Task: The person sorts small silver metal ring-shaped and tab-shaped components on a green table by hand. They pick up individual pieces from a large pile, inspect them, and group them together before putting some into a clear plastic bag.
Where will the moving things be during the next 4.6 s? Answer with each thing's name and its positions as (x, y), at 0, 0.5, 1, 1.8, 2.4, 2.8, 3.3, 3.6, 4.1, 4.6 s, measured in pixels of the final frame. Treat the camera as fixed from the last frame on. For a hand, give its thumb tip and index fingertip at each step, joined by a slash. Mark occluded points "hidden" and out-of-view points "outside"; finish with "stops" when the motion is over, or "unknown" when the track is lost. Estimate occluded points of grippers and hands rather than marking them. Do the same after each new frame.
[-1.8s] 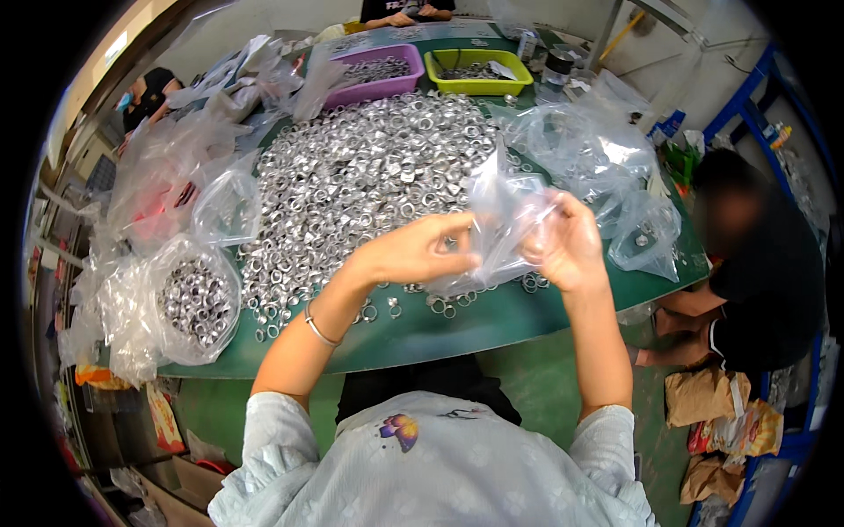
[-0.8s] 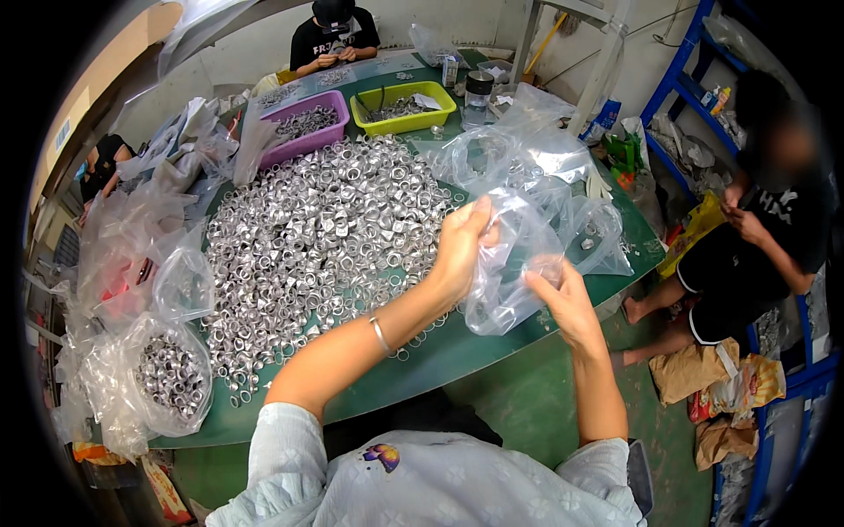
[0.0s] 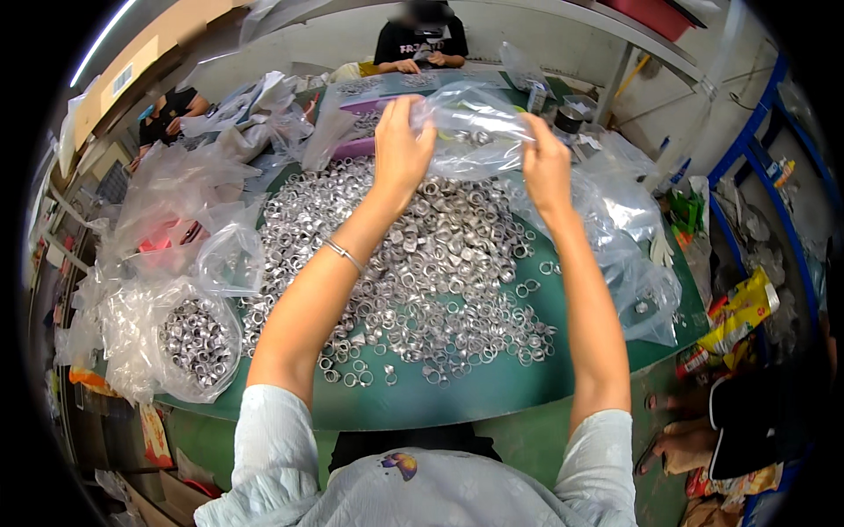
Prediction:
clear plastic bag with rolled rim: (472, 132) (436, 167) stops
silver metal ring: hidden hidden hidden hidden (448, 331) (432, 354) (444, 361) hidden hidden hidden
left hand: (430, 124)/(420, 105) (417, 186)/(387, 149) (406, 267)/(394, 229) (413, 351)/(410, 344) (426, 345)/(428, 334) (417, 360)/(421, 353) (411, 374)/(411, 354) (418, 352)/(425, 327) (404, 347)/(411, 318) (222, 285)/(194, 273)
right hand: (529, 141)/(524, 118) (458, 170)/(487, 144) (461, 275)/(462, 248) (425, 340)/(427, 333) (456, 337)/(458, 327) (428, 367)/(432, 353) (446, 368)/(449, 359) (463, 346)/(469, 332) (455, 324)/(457, 299) (459, 165)/(469, 136)

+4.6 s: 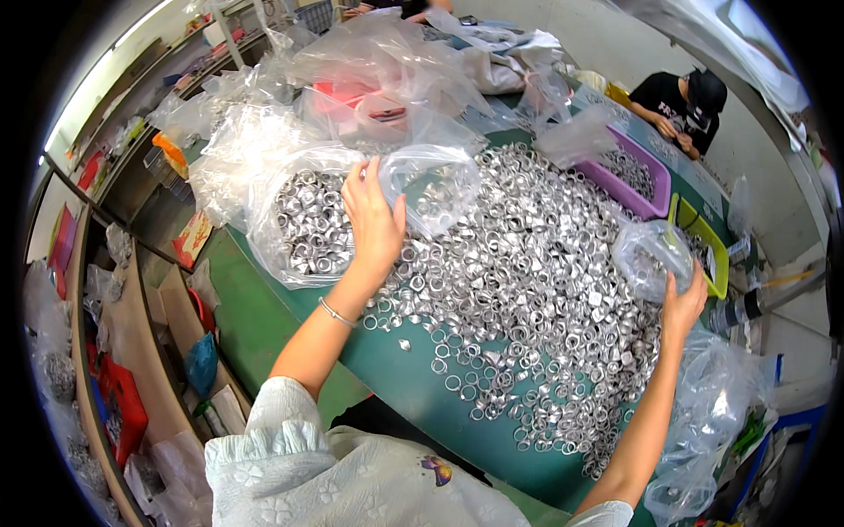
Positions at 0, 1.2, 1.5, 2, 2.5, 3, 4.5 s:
clear plastic bag with rolled rim: (654, 260) (508, 156) (519, 165) (704, 337) (688, 475) (731, 271) (687, 274)
clear plastic bag with a few rings: (430, 188) (428, 227) (424, 225) (419, 219) stops
left hand: (400, 197)/(381, 162) (388, 212)/(387, 185) (399, 216)/(386, 171) (402, 196)/(397, 161) (514, 305)/(536, 279) (525, 337)/(545, 309) (499, 416)/(520, 402)
right hand: (674, 276)/(699, 261) (562, 151)/(551, 128) (569, 166)/(561, 148) (737, 377)/(745, 358) (693, 511)/(705, 499) (746, 320)/(759, 302) (528, 424)/(541, 416)

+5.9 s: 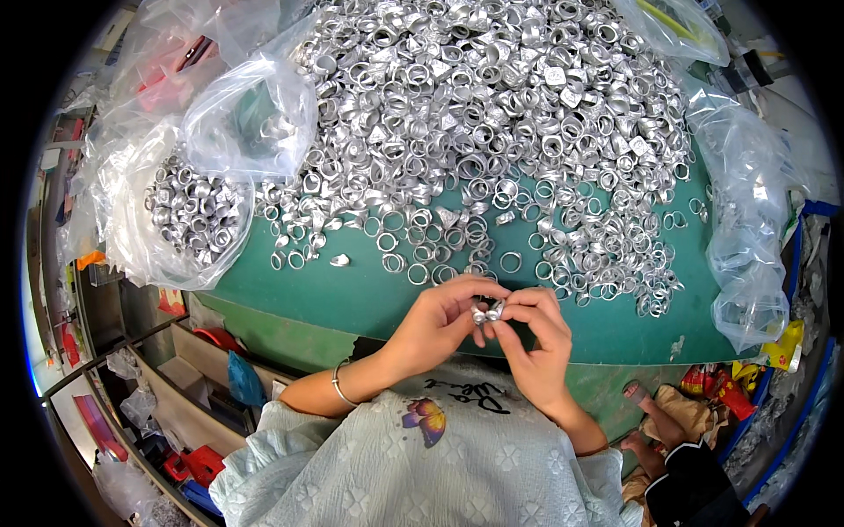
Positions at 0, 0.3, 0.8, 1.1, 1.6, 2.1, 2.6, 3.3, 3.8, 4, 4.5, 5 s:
small bunch of silver rings: (480, 315) (440, 295) hidden hidden hidden hidden (546, 295) (540, 308) (540, 268) (538, 260) (544, 255) (550, 249)
silver metal ring: hidden hidden (500, 314) (504, 330) hidden hidden hidden hidden hidden hidden hidden hidden
silver metal ring: hidden hidden hidden hidden hidden hidden (594, 293) (582, 308) hidden hidden hidden hidden
silver metal ring: hidden hidden hidden hidden hidden hidden hidden hidden hidden hidden (592, 242) (602, 280)
left hand: (483, 313)/(504, 292) (435, 309)/(466, 287) (473, 320)/(482, 287) (496, 346)/(508, 302) (457, 284)/(480, 255) (498, 283)/(519, 265) (574, 310)/(598, 273) (569, 318)/(586, 293) (541, 272)/(559, 260) (541, 268)/(559, 252) (548, 253)/(565, 239) (552, 260)/(563, 246)
right hand: (496, 325)/(502, 314) (521, 298)/(529, 289) (506, 307)/(508, 293) (503, 323)/(511, 309) (498, 310)/(525, 263) (589, 267)/(598, 256) (606, 291)/(590, 282) (570, 304)/(566, 288) (607, 287)/(618, 278) (608, 281)/(619, 275) (593, 254)/(598, 248) (615, 291)/(605, 281)

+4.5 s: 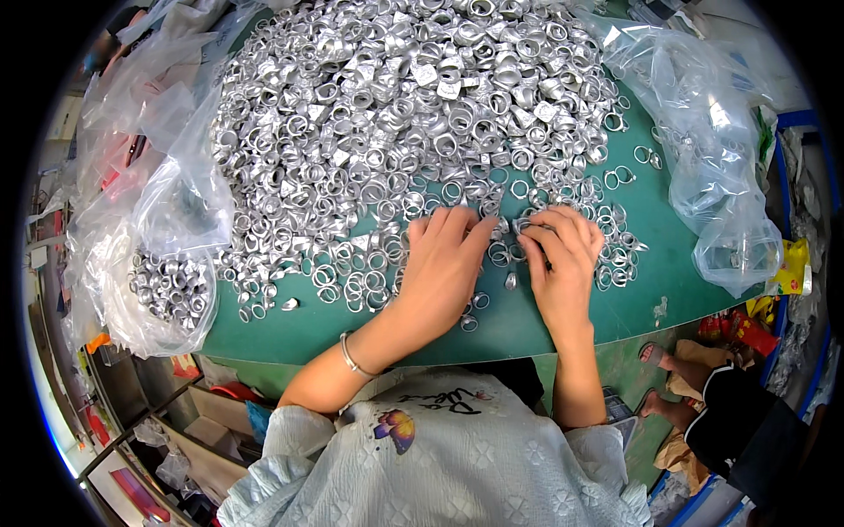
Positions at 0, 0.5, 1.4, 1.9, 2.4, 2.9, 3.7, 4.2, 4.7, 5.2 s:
small bunch of silver rings: (466, 256) (473, 248) (500, 299) (478, 288) (458, 279) (472, 269) (495, 254) (495, 279) (492, 274) (511, 281)
silver metal ring: (522, 228) (535, 266) (524, 285) hidden hidden hidden hidden hidden hidden hidden
silver metal ring: hidden hidden hidden hidden hidden hidden (568, 240) (569, 278) (566, 291) hidden
left hand: (477, 251)/(489, 233) (478, 258)/(485, 242) (485, 293)/(494, 307) (476, 312)/(501, 287) (459, 278)/(489, 267) (505, 232)/(530, 211) (524, 258)/(532, 226) (538, 276)/(551, 261) (529, 282)/(543, 274) (544, 251)/(558, 257)
right hand: (527, 240)/(530, 232) (552, 275)/(539, 267) (536, 298)/(528, 289) (502, 305)/(499, 301) (507, 289)/(517, 244) (570, 234)/(573, 224) (574, 248)/(575, 238) (573, 279)/(560, 263) (558, 286)/(553, 276) (616, 230)/(622, 220)

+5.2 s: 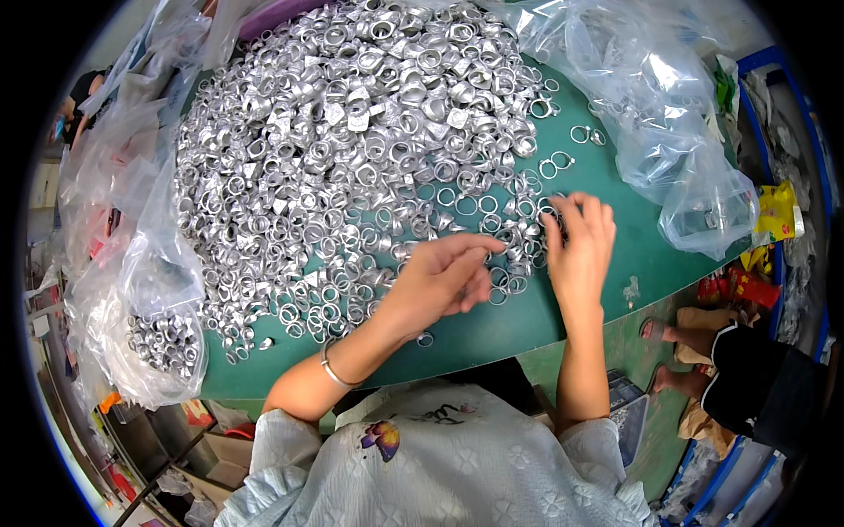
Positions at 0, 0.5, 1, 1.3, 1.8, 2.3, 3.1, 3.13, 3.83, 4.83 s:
small bunch of silver rings: (448, 295) (467, 298) (443, 290) hidden hidden hidden hidden hidden hidden hidden
silver metal ring: (549, 211) (521, 279) (476, 272) hidden hidden hidden hidden hidden hidden hidden
left hand: (479, 259)/(498, 261) (511, 299)/(521, 267) (469, 286)/(479, 264) (429, 263)/(438, 236) (477, 298)/(494, 275) (442, 297)/(458, 275) (437, 318)/(459, 294) (439, 315)/(460, 294) (443, 306)/(452, 283) (459, 284)/(479, 265)
right hand: (559, 220)/(563, 209) (529, 273)/(522, 263) (537, 279)/(555, 254) (477, 296)/(501, 248) (554, 258)/(561, 235) (540, 241)/(542, 230) (506, 263)/(511, 253) (508, 263)/(513, 253) (659, 175)/(663, 166) (528, 243)/(533, 224)

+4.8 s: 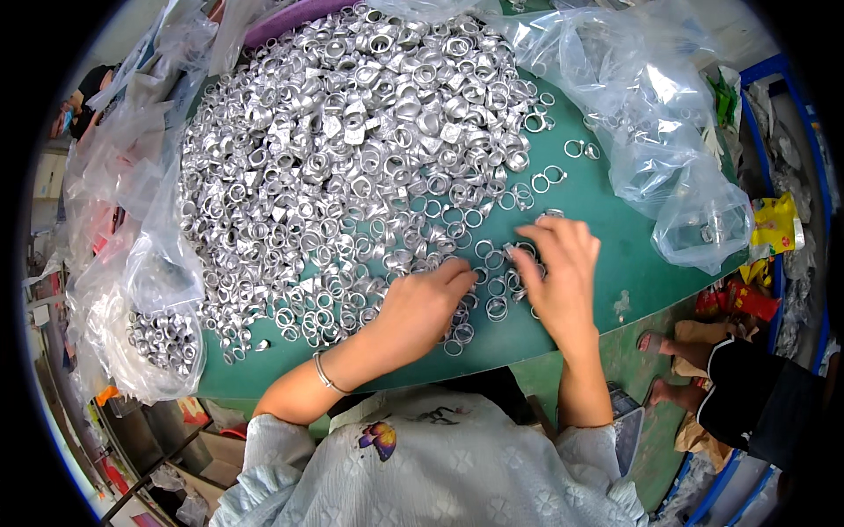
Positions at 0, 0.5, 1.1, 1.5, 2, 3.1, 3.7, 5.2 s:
small bunch of silver rings: hidden hidden (438, 301) (430, 312) (421, 324) (427, 306) hidden (443, 322)
silver metal ring: hidden (499, 256) (493, 291) (480, 311) hidden hidden hidden hidden
silver metal ring: hidden hidden hidden hidden (529, 209) (483, 289) hidden hidden
left hand: (451, 293)/(472, 276) (468, 286)/(474, 261) (481, 300)/(486, 291) (471, 310)/(485, 305) (438, 282)/(463, 302) (471, 302)/(477, 282) (441, 286)/(462, 259) (458, 294)/(478, 304)
right hand: (520, 255)/(526, 237) (510, 265)/(515, 250) (493, 304)/(500, 281) (482, 322)/(486, 303) (517, 219)/(528, 205) (483, 298)/(491, 288) (526, 264)/(539, 232) (586, 267)/(589, 254)

